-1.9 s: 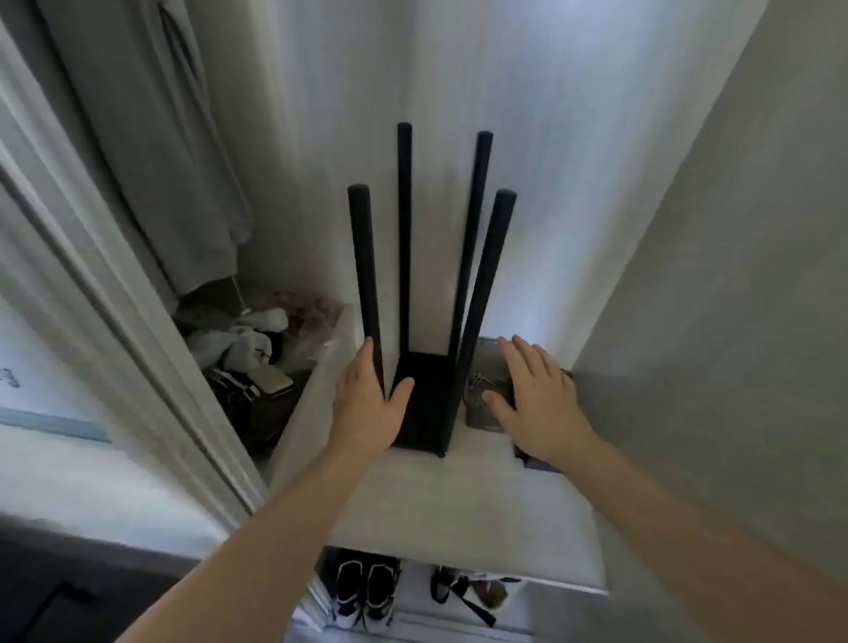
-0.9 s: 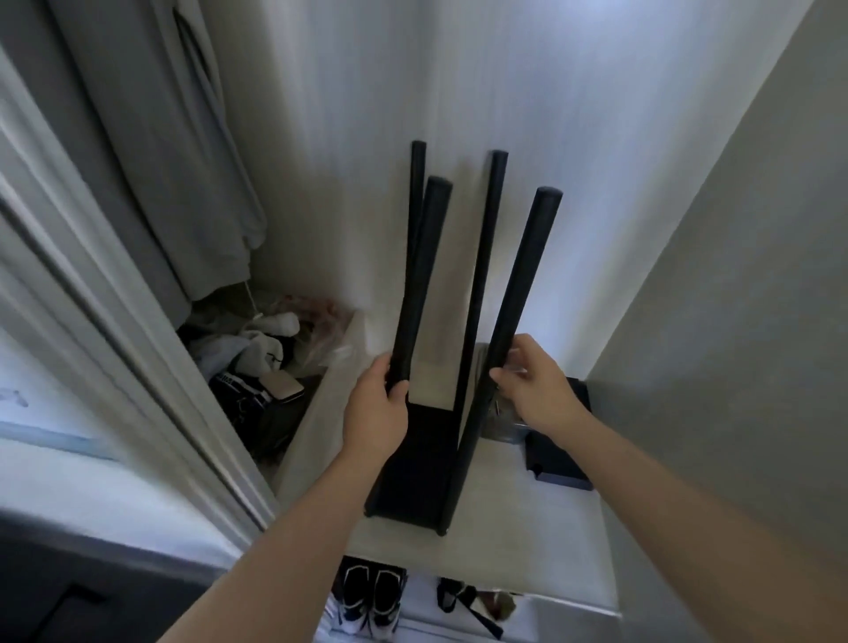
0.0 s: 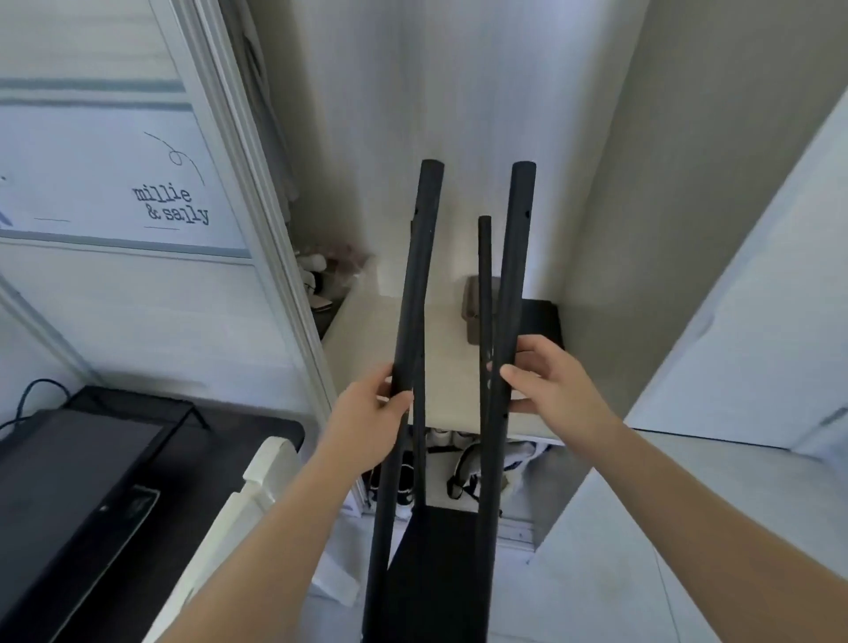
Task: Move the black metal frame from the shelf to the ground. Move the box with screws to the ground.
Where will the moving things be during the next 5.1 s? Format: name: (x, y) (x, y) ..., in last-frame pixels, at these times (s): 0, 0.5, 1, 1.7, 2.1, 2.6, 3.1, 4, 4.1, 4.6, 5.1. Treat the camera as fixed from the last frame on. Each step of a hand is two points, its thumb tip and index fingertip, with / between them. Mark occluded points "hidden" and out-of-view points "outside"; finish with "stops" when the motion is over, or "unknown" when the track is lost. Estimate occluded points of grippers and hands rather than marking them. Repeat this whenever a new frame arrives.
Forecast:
black metal frame with four poles: (435, 557) outside outside outside outside outside outside outside outside outside outside
left hand: (407, 390)/(415, 372) (416, 622)/(429, 594) outside unknown
right hand: (505, 371)/(497, 353) outside/(531, 619) outside outside unknown

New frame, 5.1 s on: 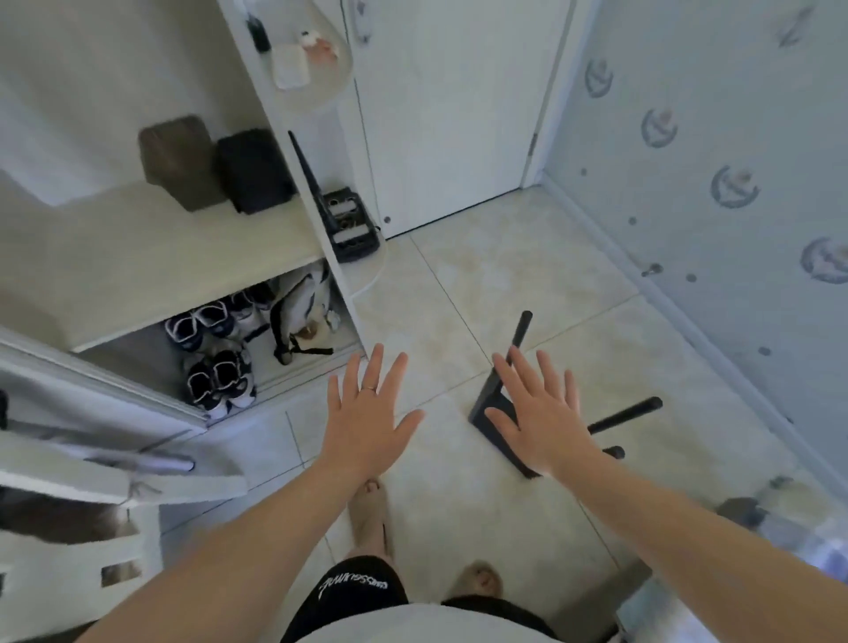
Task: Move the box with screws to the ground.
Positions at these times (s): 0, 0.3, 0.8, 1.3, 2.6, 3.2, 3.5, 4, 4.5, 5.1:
translucent plastic box with screws: (183, 162) (183, 162) (183, 162) (183, 162) (152, 174) (149, 263) (216, 338) (372, 431) (531, 594) (503, 550)
left hand: (418, 404)/(397, 351) (270, 363)/(250, 313) (100, 304)/(87, 271) (122, 222)/(95, 209) (107, 182)/(107, 187) (50, 269)/(47, 270) (106, 321)/(107, 317) (312, 378)/(319, 367) (480, 542)/(488, 549) (479, 526)/(481, 528)
right hand: (487, 403)/(499, 351) (340, 352)/(344, 299) (165, 283)/(182, 238) (156, 184)/(164, 155) (156, 148)/(171, 146) (152, 201)/(181, 182) (231, 275)/(263, 264) (430, 441)/(427, 454) outside (533, 580)/(530, 582)

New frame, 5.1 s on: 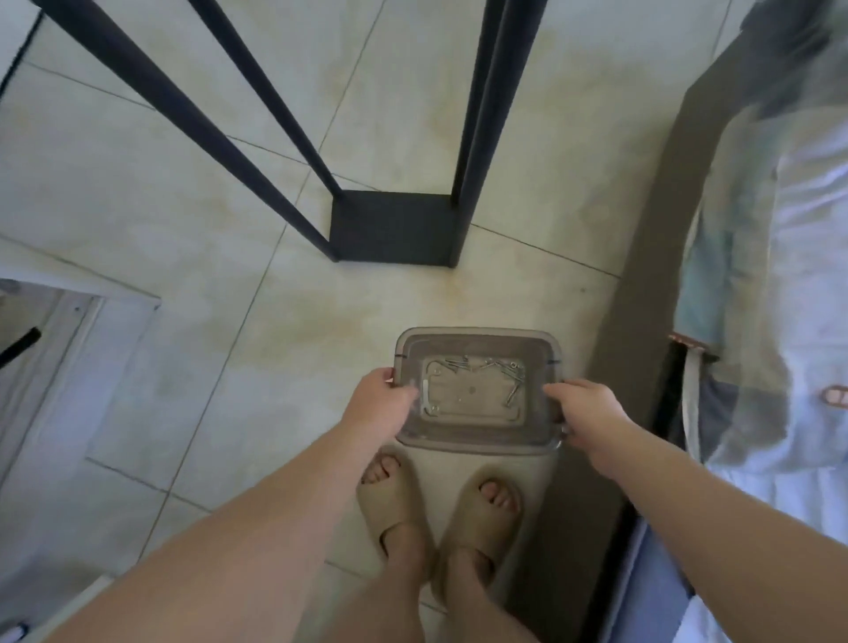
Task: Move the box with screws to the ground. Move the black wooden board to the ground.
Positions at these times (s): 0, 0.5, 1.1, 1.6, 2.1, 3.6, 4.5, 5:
translucent plastic box with screws: (477, 390) (455, 333) (444, 333) stops
left hand: (416, 392)/(423, 389) (408, 342)/(407, 326) (365, 443)/(326, 393) unknown
right hand: (544, 393)/(542, 397) (504, 336)/(512, 331) (534, 427)/(546, 365) unknown

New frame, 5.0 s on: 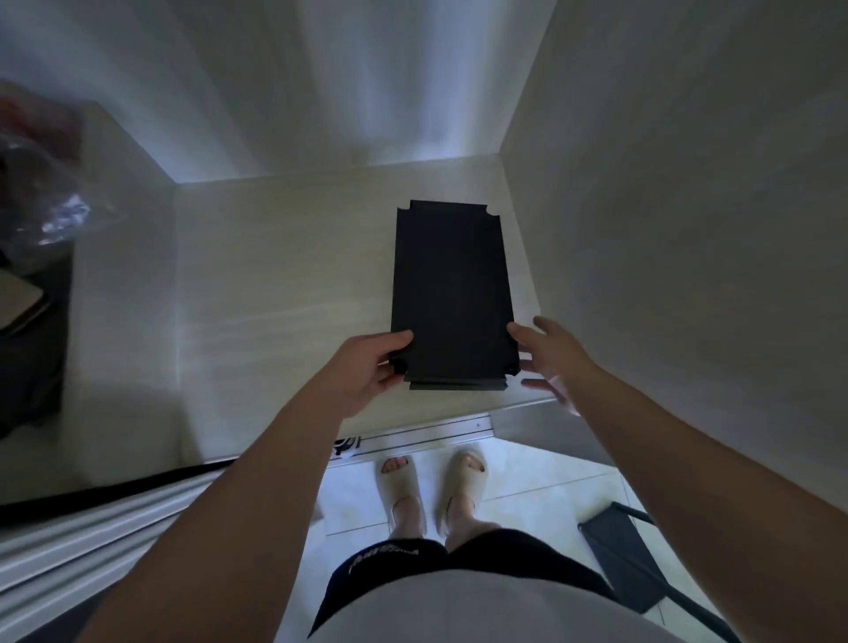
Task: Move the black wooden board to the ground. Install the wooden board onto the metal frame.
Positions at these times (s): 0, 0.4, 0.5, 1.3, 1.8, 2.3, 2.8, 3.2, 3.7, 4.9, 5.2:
black metal frame with four poles: (625, 557) (625, 557) (625, 557) (625, 557) (625, 557) (625, 557) (625, 557) (625, 557) (625, 557) (641, 593) (651, 591)
black board with notched corners: (452, 292) (441, 373) (447, 410) outside outside (502, 599) (529, 525) (539, 550) (543, 558) stops
black board with notched corners: (453, 305) (444, 391) (452, 431) outside outside (505, 617) (531, 543) (541, 567) (564, 626) hidden hidden
left hand: (411, 339)/(418, 341) (395, 456)/(406, 447) (408, 511)/(418, 494) outside outside (489, 627)/(482, 630) (520, 558)/(512, 555) (536, 588)/(529, 583) outside/(549, 611) (745, 640)/(746, 636) outside
right hand: (508, 324)/(529, 320) (501, 419)/(494, 417) (515, 465)/(506, 458) outside outside (528, 622)/(526, 626) (549, 551)/(545, 549) (562, 584)/(561, 579) outside/(611, 621) outside outside

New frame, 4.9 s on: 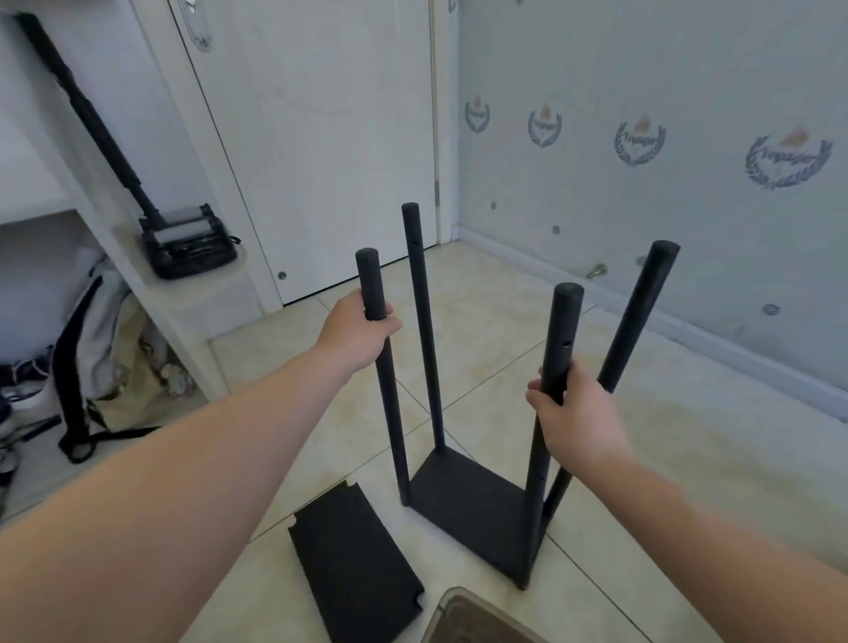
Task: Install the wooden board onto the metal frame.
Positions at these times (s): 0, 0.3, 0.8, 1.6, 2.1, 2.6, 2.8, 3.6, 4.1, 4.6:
black metal frame with four poles: (473, 504) (456, 472) (251, 548) outside outside outside outside outside stops
left hand: (396, 319)/(389, 311) (366, 295)/(354, 289) outside outside outside outside outside outside outside (354, 601)/(332, 603)
right hand: (536, 385)/(541, 378) (520, 344)/(525, 333) (230, 405)/(252, 384) outside outside/(43, 627) outside/(93, 634) outside/(83, 625) outside/(233, 613) (366, 592)/(379, 540) (367, 560)/(384, 536)

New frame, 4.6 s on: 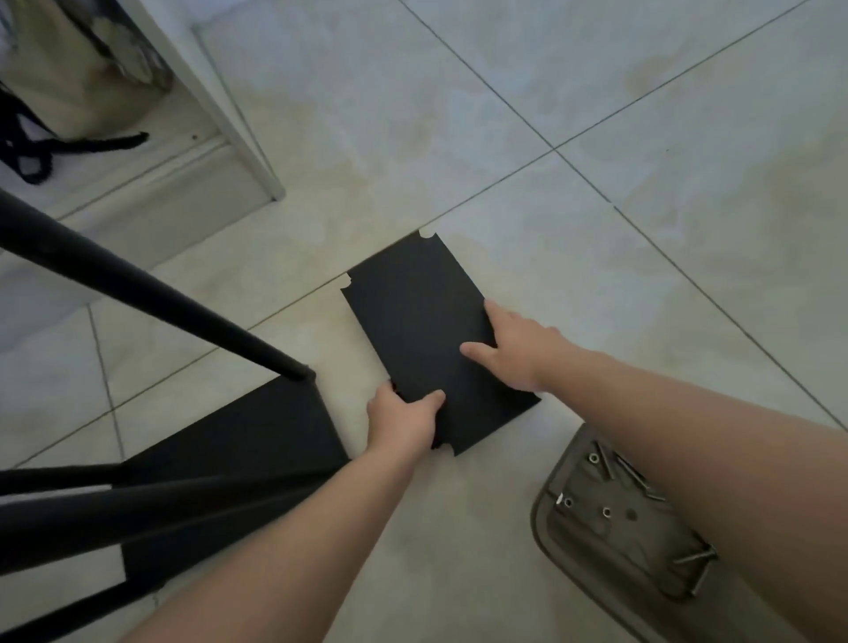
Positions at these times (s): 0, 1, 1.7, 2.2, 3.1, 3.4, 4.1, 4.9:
black metal frame with four poles: (225, 471) (225, 471) (225, 471) (225, 471) (225, 471) (225, 471) (225, 471) (211, 495)

